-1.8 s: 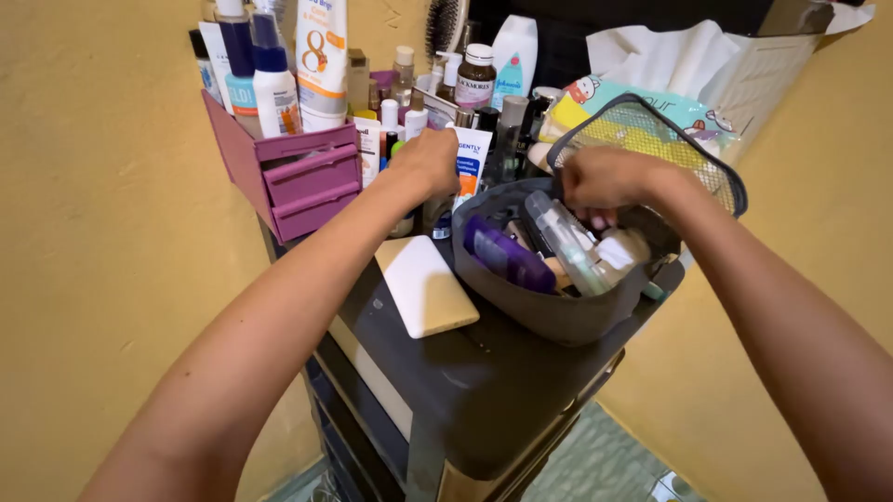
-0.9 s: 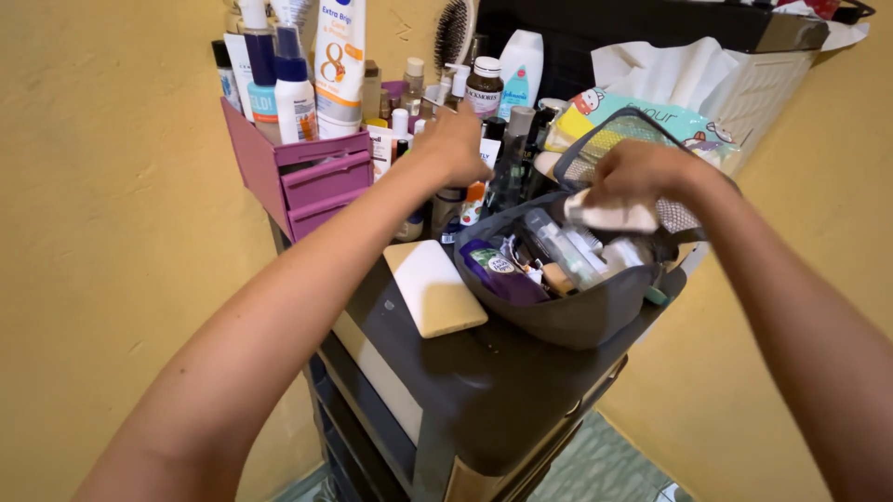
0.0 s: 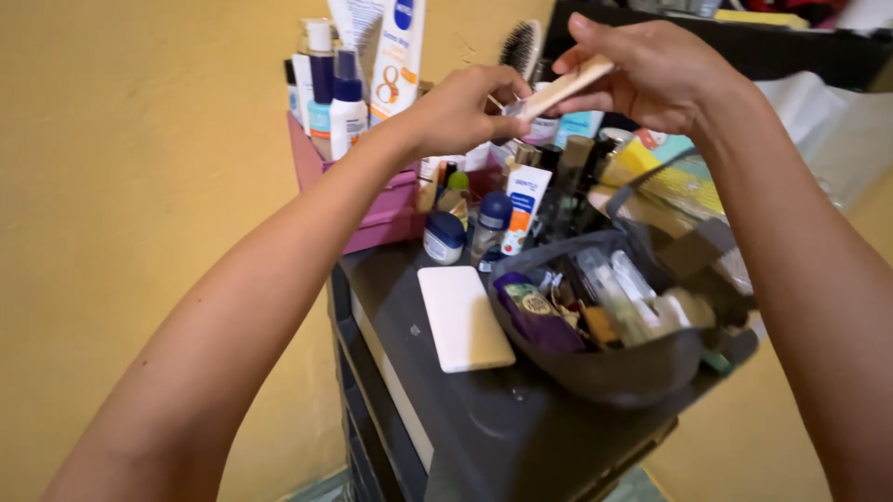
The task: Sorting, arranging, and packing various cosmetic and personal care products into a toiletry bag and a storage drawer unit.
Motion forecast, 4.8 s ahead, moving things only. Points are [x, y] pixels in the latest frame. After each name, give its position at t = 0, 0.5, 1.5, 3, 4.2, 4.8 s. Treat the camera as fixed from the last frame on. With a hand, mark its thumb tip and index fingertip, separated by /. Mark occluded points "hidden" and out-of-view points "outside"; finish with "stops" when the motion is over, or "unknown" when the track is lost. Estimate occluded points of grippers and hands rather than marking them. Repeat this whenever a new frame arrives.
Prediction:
beige cream tube with dark cap: [561, 89] [540, 81] hidden hidden [433, 121] [433, 121]
left hand: [526, 130]/[528, 98] [458, 135]/[471, 122] [460, 119]/[467, 121] [442, 155]/[452, 151] [586, 254]/[558, 240] [576, 244]/[568, 228]
right hand: [577, 31]/[566, 67] [550, 54]/[551, 76] [474, 105]/[459, 115] [450, 116]/[434, 106] [608, 196]/[611, 208] [613, 305]/[635, 286]

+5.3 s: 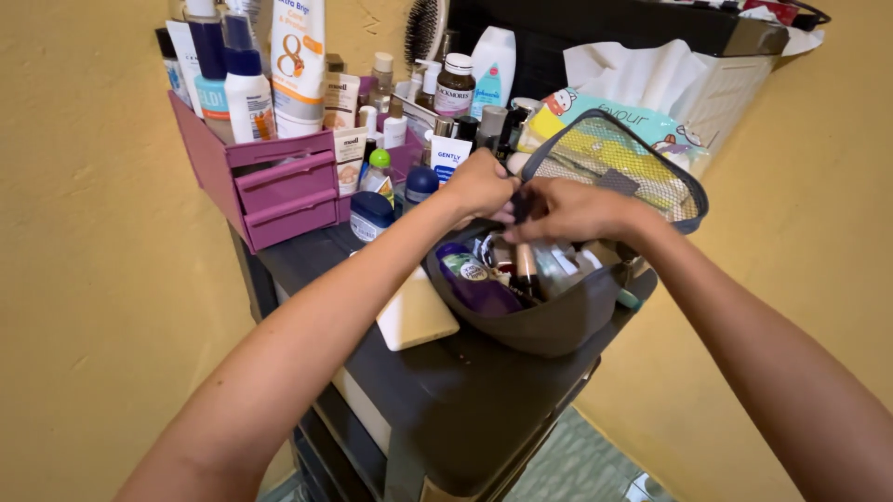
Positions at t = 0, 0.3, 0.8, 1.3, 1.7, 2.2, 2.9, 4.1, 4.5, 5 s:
gray toiletry bag with mesh lid: [530, 286] [532, 284] [536, 287] [529, 285] [535, 232] stops
dropper bottle with red collar: hidden [504, 261] [511, 267] [500, 211] [481, 80] [415, 17] [380, 62] [355, 101] [356, 97] hidden
black and beige foundation tube: [525, 258] [529, 252] [543, 254] [531, 249] stops
left hand: [518, 180]/[510, 185] [503, 253]/[510, 248] [497, 269]/[523, 255] [499, 229]/[511, 212] [486, 96]/[481, 62] [413, 10]/outside [361, 42]/outside [358, 57]/[354, 45] [359, 57]/[352, 33] [384, 74]/[374, 57]
right hand: [511, 234]/[518, 211] [528, 239]/[538, 185] [547, 234]/[544, 213] [562, 238]/[563, 217] [493, 73]/[483, 45] outside [372, 48]/[367, 40] [360, 80]/[348, 60] [355, 77]/[342, 45] [357, 52]/[337, 31]

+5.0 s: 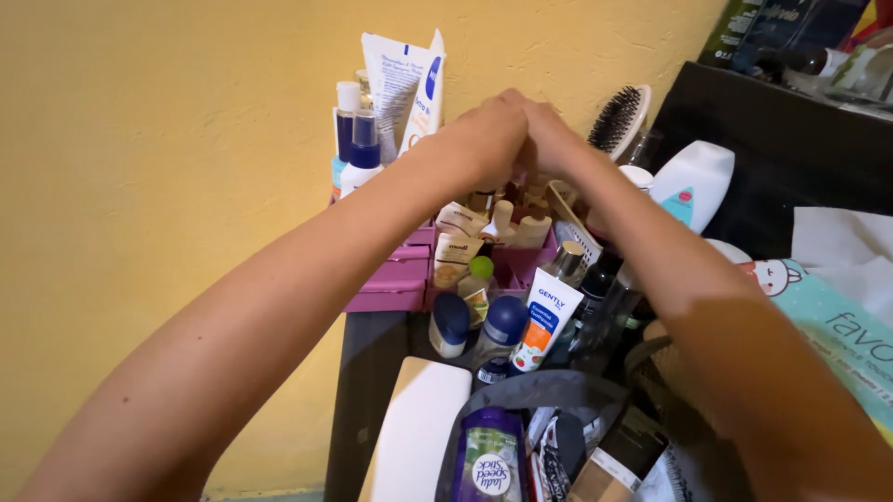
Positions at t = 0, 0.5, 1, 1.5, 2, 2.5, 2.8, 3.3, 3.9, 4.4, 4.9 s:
beige cream tube with dark cap: [460, 222] [460, 222] [461, 227] [507, 214] [500, 171] [471, 186] [475, 187] [482, 189] hidden hidden hidden
left hand: [512, 178]/[510, 157] [455, 221]/[486, 204] [495, 182]/[497, 169] [499, 168]/[500, 164] [513, 214]/[512, 188] [504, 227]/[504, 223] [500, 214]/[498, 213] [465, 278]/[483, 244] [497, 226]/[494, 223] [496, 230]/[499, 230] [532, 264]/[533, 251]
right hand: [502, 145]/[494, 120] [535, 214]/[528, 199] [477, 262]/[484, 254] [547, 183]/[546, 190] [509, 171]/[508, 184] [489, 193]/[478, 194] [495, 198]/[480, 206] [489, 207]/[490, 211] [492, 191]/[484, 178] [484, 199]/[468, 169] [551, 178]/[541, 167]

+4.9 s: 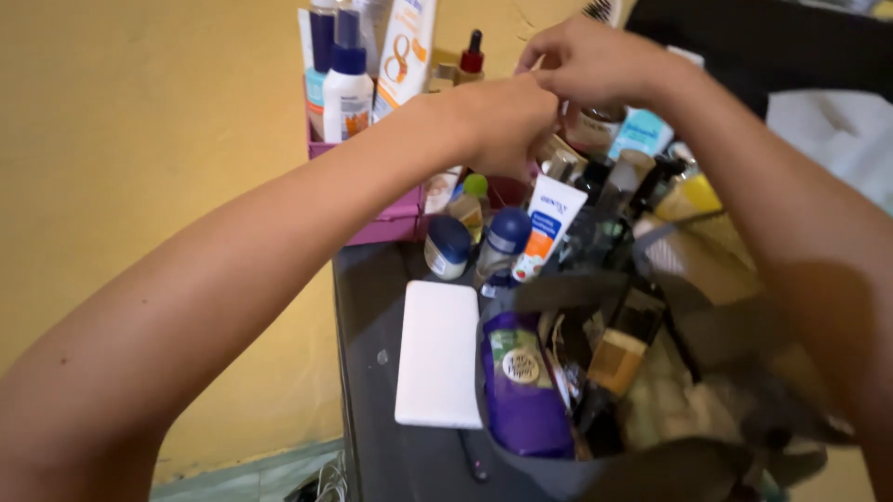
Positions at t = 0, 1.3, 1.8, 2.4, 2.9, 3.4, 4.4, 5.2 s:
purple deodorant stick: [523, 383] [570, 323] [581, 92] [636, 111] [599, 337] [598, 346] [607, 338] [607, 338]
slim mauve lip gloss tube: hidden [514, 376] [514, 376] [514, 376] [518, 371] [524, 365] [528, 128] [497, 144]
small clear bottle with green cap: [469, 206] [469, 206] [469, 206] [469, 206] [469, 206] [469, 206] [468, 200] [456, 173]
left hand: [523, 172]/[523, 160] [543, 315]/[565, 279] [555, 134]/[549, 79] [566, 139]/[564, 99] [504, 363]/[519, 355] [505, 363]/[522, 356] [494, 188]/[494, 165] [457, 142]/[450, 134]
right hand: [537, 86]/[524, 77] [563, 343]/[573, 315] [583, 109]/[611, 82] [656, 73]/[671, 73] [604, 294]/[609, 289] [610, 323]/[619, 292] [548, 98]/[546, 95] [510, 138]/[503, 133]

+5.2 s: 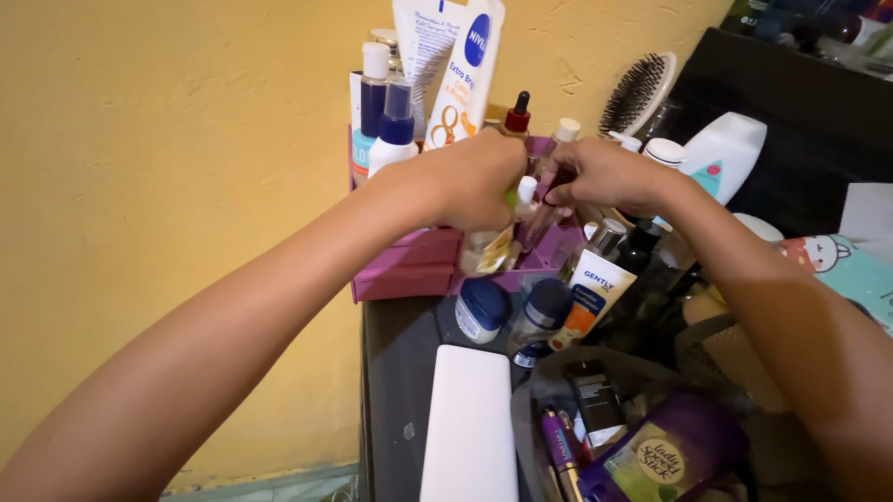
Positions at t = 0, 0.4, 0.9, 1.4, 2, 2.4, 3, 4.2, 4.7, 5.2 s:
gray toiletry bag with mesh lid: [649, 439] [649, 439] [649, 439] [649, 439] [649, 439] [649, 439] [649, 439] [649, 476] [646, 488] outside
slim mauve lip gloss tube: [539, 209] [523, 235] [520, 238] [522, 232] stops
small clear bottle with green cap: [491, 244] [469, 266] [454, 288] [446, 298] [443, 302] [442, 304] [421, 311] [414, 317] stops
left hand: [494, 211]/[487, 199] [488, 231]/[491, 219] [461, 253]/[480, 235] [466, 255]/[477, 246] [457, 263]/[466, 249] [458, 260]/[470, 245] [448, 266]/[459, 248] [534, 411]/[549, 426] [537, 427]/[548, 426] [573, 414]/[600, 421]
right hand: [552, 200]/[545, 194] [539, 219]/[532, 208] [529, 231]/[522, 217] [533, 235]/[525, 213] [570, 213]/[543, 160] [614, 186]/[597, 126] [611, 233]/[598, 180] [605, 440]/[621, 364] [629, 456]/[637, 393] [628, 469]/[630, 404]

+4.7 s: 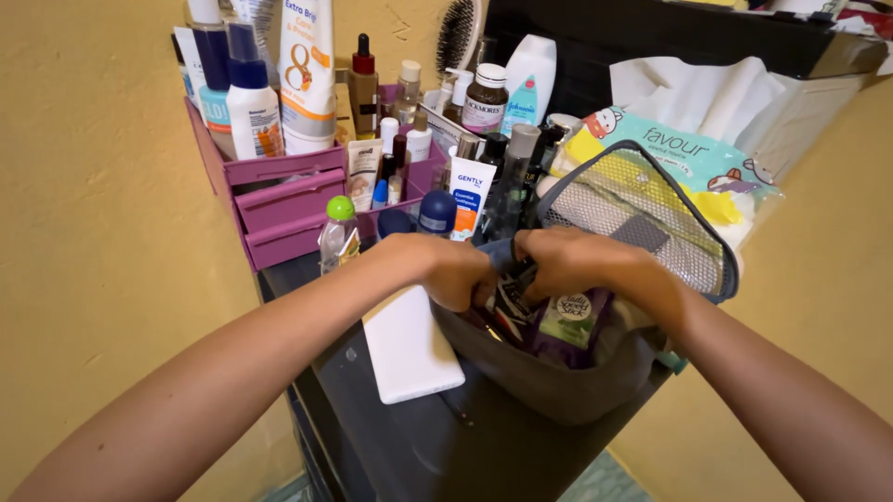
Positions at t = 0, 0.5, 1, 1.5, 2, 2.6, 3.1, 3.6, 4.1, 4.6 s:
small clear bottle with green cap: [339, 240] [339, 240] [339, 240] [339, 240] [339, 240] [339, 240] [339, 240] [339, 240] [323, 255] [423, 277]
bunch of small white and orange tubes: hidden hidden hidden hidden hidden [525, 281] [505, 216] [452, 188] [438, 204] [471, 245]
left hand: [461, 310]/[470, 310] [485, 297]/[506, 296] [495, 309]/[511, 298] [515, 318]/[527, 307] [476, 290]/[488, 287] [507, 277]/[502, 271] [521, 235]/[508, 242] [468, 211]/[424, 159] [354, 225]/[316, 164] [445, 244]/[423, 208]
right hand: [531, 303]/[525, 261] [532, 309]/[522, 269] [537, 307]/[537, 264] [538, 284]/[542, 245] [539, 289]/[537, 246] [536, 302]/[537, 262] [530, 261]/[539, 246] [449, 146]/[432, 172] [434, 153]/[435, 167] [459, 245]/[476, 262]

